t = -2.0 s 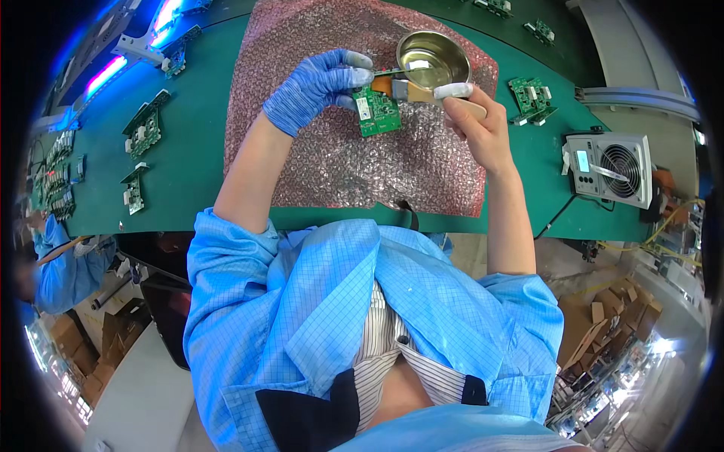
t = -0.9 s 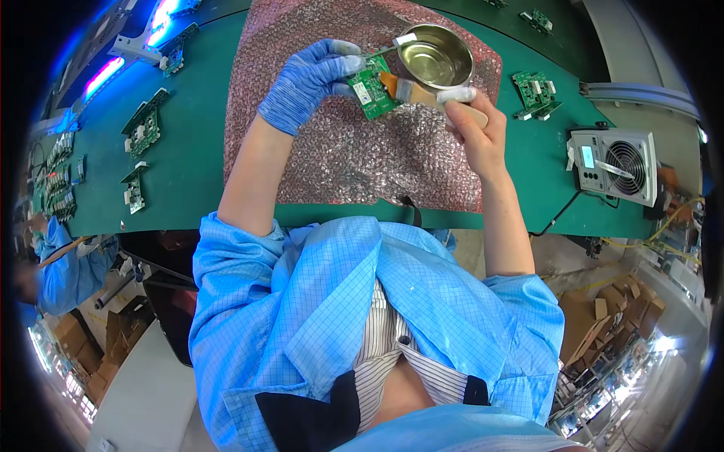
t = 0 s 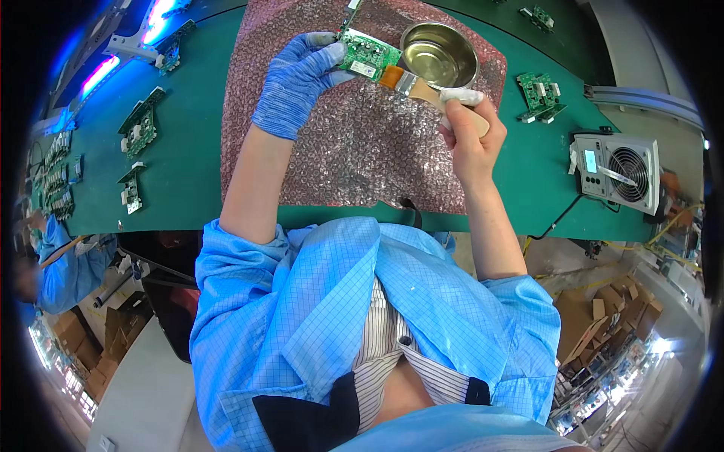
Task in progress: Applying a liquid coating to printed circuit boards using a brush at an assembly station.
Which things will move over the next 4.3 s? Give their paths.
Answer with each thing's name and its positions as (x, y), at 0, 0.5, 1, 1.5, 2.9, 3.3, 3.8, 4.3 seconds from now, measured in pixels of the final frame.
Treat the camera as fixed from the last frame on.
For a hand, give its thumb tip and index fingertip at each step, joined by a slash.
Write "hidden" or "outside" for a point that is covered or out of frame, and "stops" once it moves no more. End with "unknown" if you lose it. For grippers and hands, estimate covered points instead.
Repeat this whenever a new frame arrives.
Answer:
wooden-handled brush: (430, 95) (453, 92) (465, 91) (472, 87) (445, 94) (435, 99) (414, 100) (412, 108)
green circuit board: (366, 54) outside outside outside outside outside hidden hidden
green circuit board: hidden hidden outside hidden (383, 106) (382, 103) (385, 95) (380, 93)
left hand: (336, 52)/(334, 42) outside outside outside (368, 70)/(373, 64) (372, 73)/(376, 64) (375, 70)/(376, 62) (370, 66)/(370, 58)
right hand: (449, 104)/(445, 101) (478, 108)/(476, 102) (492, 106)/(488, 103) (491, 92)/(489, 90) (472, 110)/(464, 94) (457, 110)/(451, 103) (429, 113)/(423, 99) (435, 115)/(426, 105)

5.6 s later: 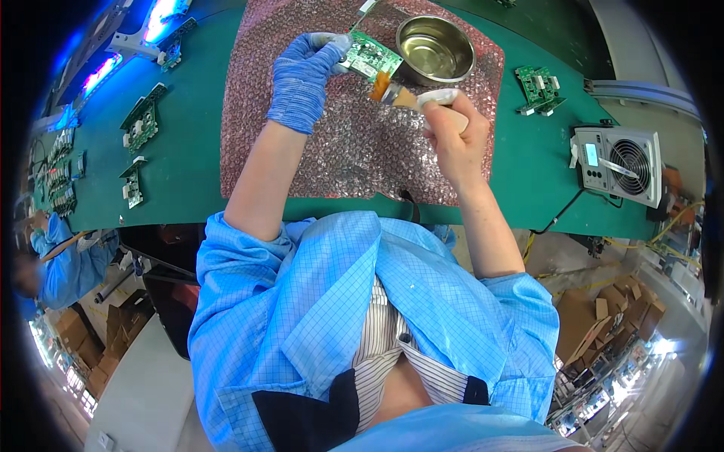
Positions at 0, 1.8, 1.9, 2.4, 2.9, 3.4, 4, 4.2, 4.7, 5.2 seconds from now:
wooden-handled brush: (414, 102) (463, 76) (462, 76) (513, 93) (455, 87) (442, 100) (416, 104) (442, 99) (442, 95) (426, 98)
green circuit board: (370, 55) outside outside outside outside hidden hidden hidden hidden hidden
green circuit board: hidden outside (309, 5) (328, 44) (379, 97) (382, 84) (377, 81) (378, 81) (381, 64) (374, 47)
left hand: (344, 44)/(341, 42) outside outside (293, 34)/(299, 24) (374, 55)/(377, 63) (372, 52)/(378, 52) (367, 51)/(368, 49) (368, 52)/(370, 49) (361, 47)/(362, 40) (345, 41)/(342, 37)
right hand: (430, 103)/(427, 103) (478, 76)/(476, 77) (479, 76)/(477, 78) (537, 101)/(532, 97) (489, 101)/(479, 89) (466, 107)/(459, 100) (438, 116)/(432, 106) (462, 110)/(455, 100) (461, 108)/(453, 102) (450, 103)/(444, 98)

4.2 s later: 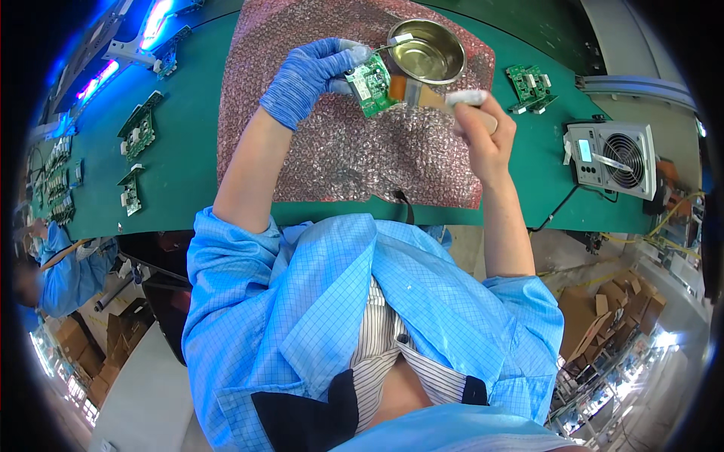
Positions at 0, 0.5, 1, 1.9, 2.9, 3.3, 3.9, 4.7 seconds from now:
wooden-handled brush: (434, 101) (435, 97) (419, 100) (456, 88) (460, 79) (504, 90) (435, 83) (422, 122)
green circuit board: (372, 85) (374, 68) (367, 51) outside hidden hidden hidden hidden
green circuit board: outside outside outside outside (337, 8) (298, 25) (369, 95) (357, 96)
left hand: (361, 56)/(363, 53) (354, 51)/(355, 44) (338, 46)/(335, 42) outside outside (264, 32)/(271, 25) (350, 64)/(362, 57) (348, 71)/(356, 62)
right hand: (455, 111)/(448, 101) (454, 109)/(445, 103) (442, 104)/(437, 99) (483, 100)/(478, 97) (484, 78)/(478, 78) (531, 94)/(523, 91) (467, 94)/(459, 83) (446, 116)/(438, 112)

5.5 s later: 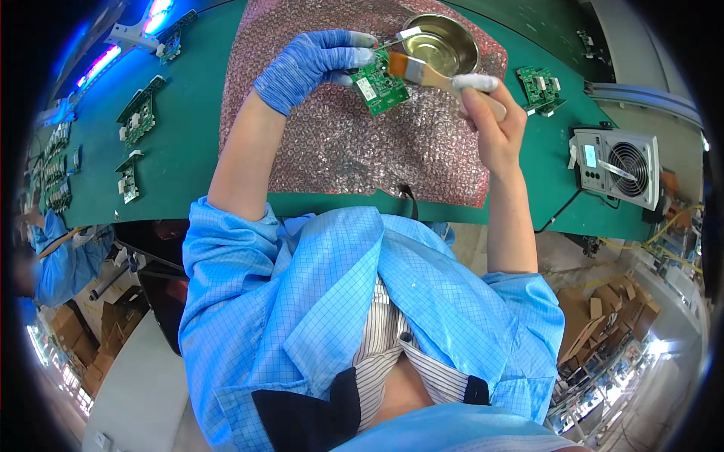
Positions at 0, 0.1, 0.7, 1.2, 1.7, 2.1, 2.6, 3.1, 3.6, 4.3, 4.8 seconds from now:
wooden-handled brush: (441, 82) (433, 85) (422, 101) (415, 94) (463, 83) (472, 71) (470, 74) (497, 79) (499, 82) (435, 87) (408, 79)
green circuit board: (379, 84) (379, 85) (366, 52) (362, 43) outside outside outside outside outside hidden hidden
green circuit board: outside outside outside outside outside outside outside (252, 10) (356, 55) (377, 80) (380, 83)
left hand: (365, 56)/(370, 44) (365, 58)/(372, 44) (341, 42)/(339, 27) (330, 32)/(327, 21) outside outside outside (229, 24)/(234, 22) (323, 28)/(334, 27) (364, 50)/(370, 45) (365, 49)/(368, 43)
right hand: (468, 96)/(459, 85) (469, 95)/(457, 86) (450, 104)/(445, 99) (442, 98)/(437, 96) (494, 96)/(489, 91) (501, 84)/(498, 81) (488, 76)/(485, 75) (519, 83)/(513, 82) (525, 95)/(518, 86) (459, 97)/(452, 90) (429, 97)/(422, 85)

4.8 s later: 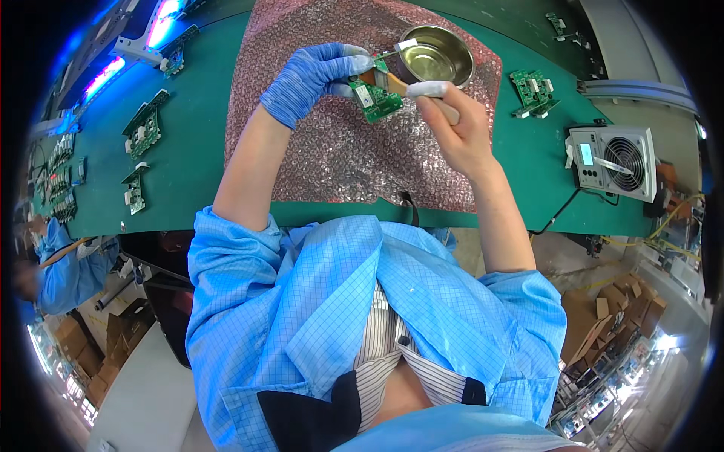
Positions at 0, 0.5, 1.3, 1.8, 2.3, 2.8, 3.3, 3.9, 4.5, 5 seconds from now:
wooden-handled brush: (403, 89) (429, 92) (420, 99) (454, 92) (509, 96) (502, 112) (513, 100) (481, 27) (481, 39) (511, 57)
green circuit board: (377, 94) (376, 95) (369, 63) (311, 9) outside stops
left hand: (361, 61)/(363, 56) (359, 66)/(362, 60) (341, 50)/(339, 42) outside (239, 7)/(236, 7) (262, 82)/(248, 73) (266, 48)/(253, 43) (275, 49)/(273, 37) (260, 48)/(238, 40) (283, 63)/(278, 44)
right hand: (423, 105)/(416, 94) (456, 103)/(448, 94) (440, 107)/(435, 105) (474, 109)/(472, 106) (500, 108)/(499, 106) (482, 124)/(490, 118) (492, 110)/(501, 101) (470, 54)/(473, 34) (473, 54)/(480, 44) (489, 70)/(502, 62)

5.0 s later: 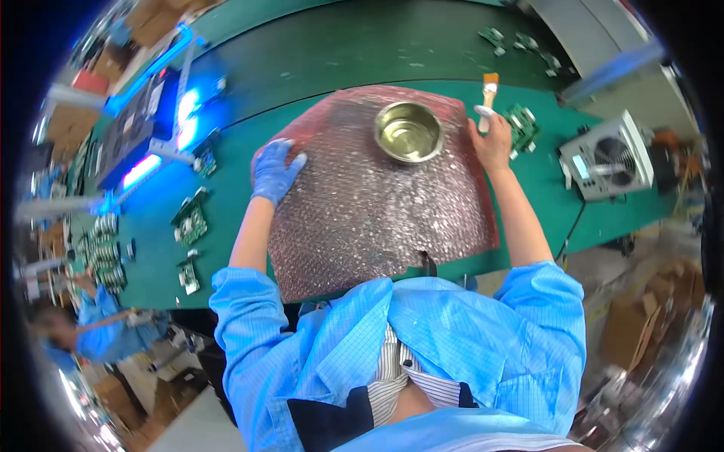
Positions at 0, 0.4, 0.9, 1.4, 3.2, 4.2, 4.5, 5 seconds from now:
wooden-handled brush: (488, 103) (491, 105) (433, 80) (438, 87) (409, 77) (441, 82) (444, 92) (485, 100)
pink bubble wrap sheet: (376, 190) (367, 191) (369, 200) (362, 199) (381, 192) (371, 194) (366, 191) (362, 195)
left hand: (301, 158)/(293, 141) (323, 119)/(316, 97) (345, 111)/(341, 106) (335, 107)/(316, 99) (366, 108)/(345, 105) (296, 143)/(292, 134) (285, 146)/(278, 137) (273, 152)/(267, 134)
right hand: (473, 122)/(481, 111) (474, 126)/(481, 113) (431, 106)/(429, 91) (440, 109)/(437, 99) (415, 102)/(409, 86) (445, 108)/(438, 94) (449, 118)/(442, 103) (475, 125)/(477, 110)

